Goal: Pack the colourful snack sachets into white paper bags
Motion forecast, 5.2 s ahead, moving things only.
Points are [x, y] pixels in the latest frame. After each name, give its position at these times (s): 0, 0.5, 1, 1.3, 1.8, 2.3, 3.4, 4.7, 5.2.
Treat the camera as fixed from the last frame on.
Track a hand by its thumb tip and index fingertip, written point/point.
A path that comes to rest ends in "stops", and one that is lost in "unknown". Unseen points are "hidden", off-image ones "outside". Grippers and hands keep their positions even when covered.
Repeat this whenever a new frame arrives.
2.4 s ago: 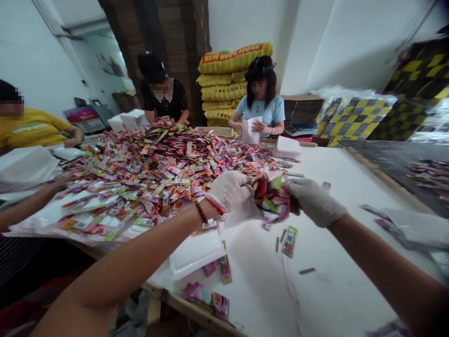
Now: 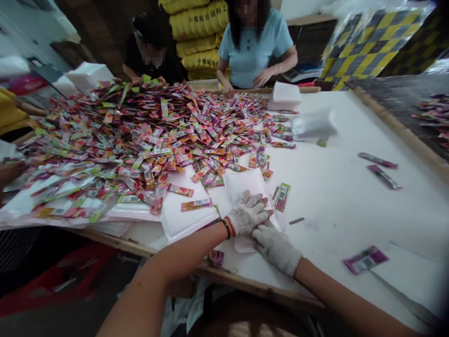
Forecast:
white padded bag: [250, 201] [255, 204] [254, 201] [253, 196] [270, 203] [362, 146] hidden hidden hidden
heap of colourful snack sachets: hidden hidden hidden hidden hidden hidden [247, 179] [253, 216] [255, 217]
left hand: [265, 224]/[271, 214] [264, 223]/[274, 215] [241, 243]/[240, 234] [237, 212]/[237, 215] [253, 203]/[255, 207] unknown
right hand: [256, 241]/[254, 243] [274, 270]/[266, 273] unknown

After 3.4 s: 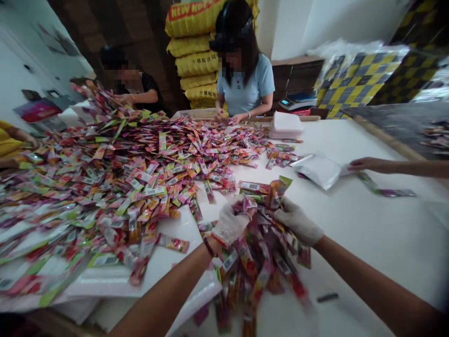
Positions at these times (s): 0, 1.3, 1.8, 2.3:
heap of colourful snack sachets: [258, 239] [269, 294] [272, 298] [272, 298]
red and pink snack sachet: hidden hidden [320, 224] [358, 255]
right hand: [269, 211]/[264, 195] [308, 256]/[297, 249] [322, 229]/[316, 221] [314, 262]/[307, 261]

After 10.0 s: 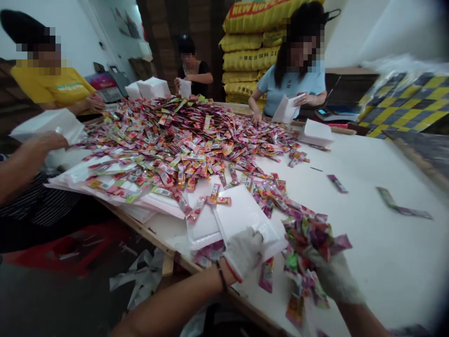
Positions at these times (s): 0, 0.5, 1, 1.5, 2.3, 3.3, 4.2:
white padded bag: [242, 219] [242, 218] [242, 216] [245, 214] [249, 215] hidden [330, 179]
handful of colourful snack sachets: [312, 242] [272, 257] [278, 257] [274, 257] [279, 259] [320, 196] hidden
right hand: [298, 247]/[297, 231] [276, 261]/[270, 239] [270, 247]/[268, 237] [271, 254]/[271, 245] [280, 253]/[279, 255] [324, 186]/[323, 195] [382, 176]/[399, 203]

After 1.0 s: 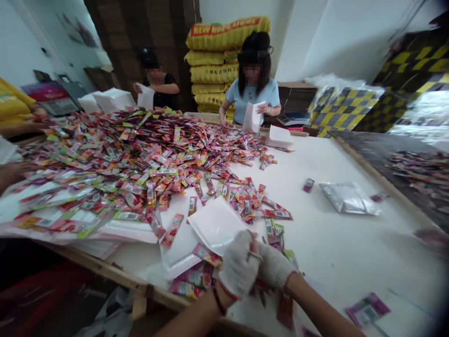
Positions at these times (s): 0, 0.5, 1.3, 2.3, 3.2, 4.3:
white padded bag: [219, 227] [222, 225] [227, 224] hidden [283, 184] [243, 226]
handful of colourful snack sachets: [258, 262] [254, 263] [259, 264] [281, 198] hidden hidden
left hand: [255, 245]/[259, 240] [249, 247]/[248, 250] [253, 254]/[255, 254] unknown
right hand: [250, 253]/[248, 243] [251, 261]/[251, 251] [260, 257]/[259, 259] [282, 189]/[284, 196] [318, 177]/[334, 198] [253, 262]/[250, 258]

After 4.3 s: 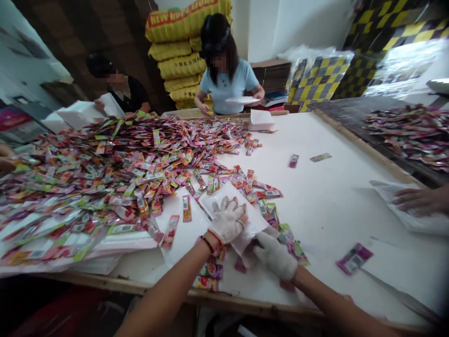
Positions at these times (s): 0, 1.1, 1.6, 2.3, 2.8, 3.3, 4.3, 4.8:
white padded bag: [235, 213] [240, 214] [245, 215] [245, 215] [244, 209] [295, 163] hidden hidden
left hand: [245, 218]/[246, 205] [253, 224]/[254, 215] [258, 236]/[262, 220] [235, 256]/[238, 256] [230, 227]/[228, 230] [243, 213]/[242, 216] unknown
right hand: [250, 243]/[247, 240] [245, 249]/[243, 251] [265, 266]/[262, 271] [284, 252]/[275, 249] [267, 218]/[268, 218] [319, 172]/[319, 173] [285, 233]/[285, 231] [277, 239]/[278, 232]

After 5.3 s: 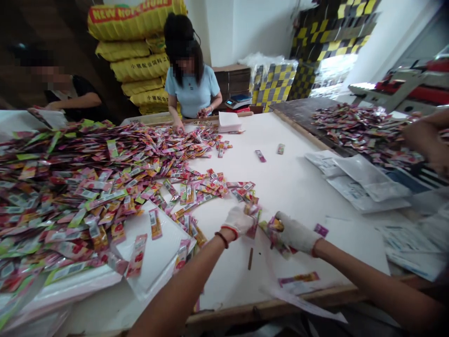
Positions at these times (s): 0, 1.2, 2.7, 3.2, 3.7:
handful of colourful snack sachets: [275, 230] [273, 219] [309, 237] [268, 198] [239, 171]
left hand: [252, 216]/[249, 212] [221, 221]/[224, 217] [251, 196]/[247, 193] [206, 185]/[212, 181] [202, 185]/[209, 176]
right hand: [278, 234]/[274, 224] [280, 227]/[272, 227] [312, 236]/[308, 235] unknown

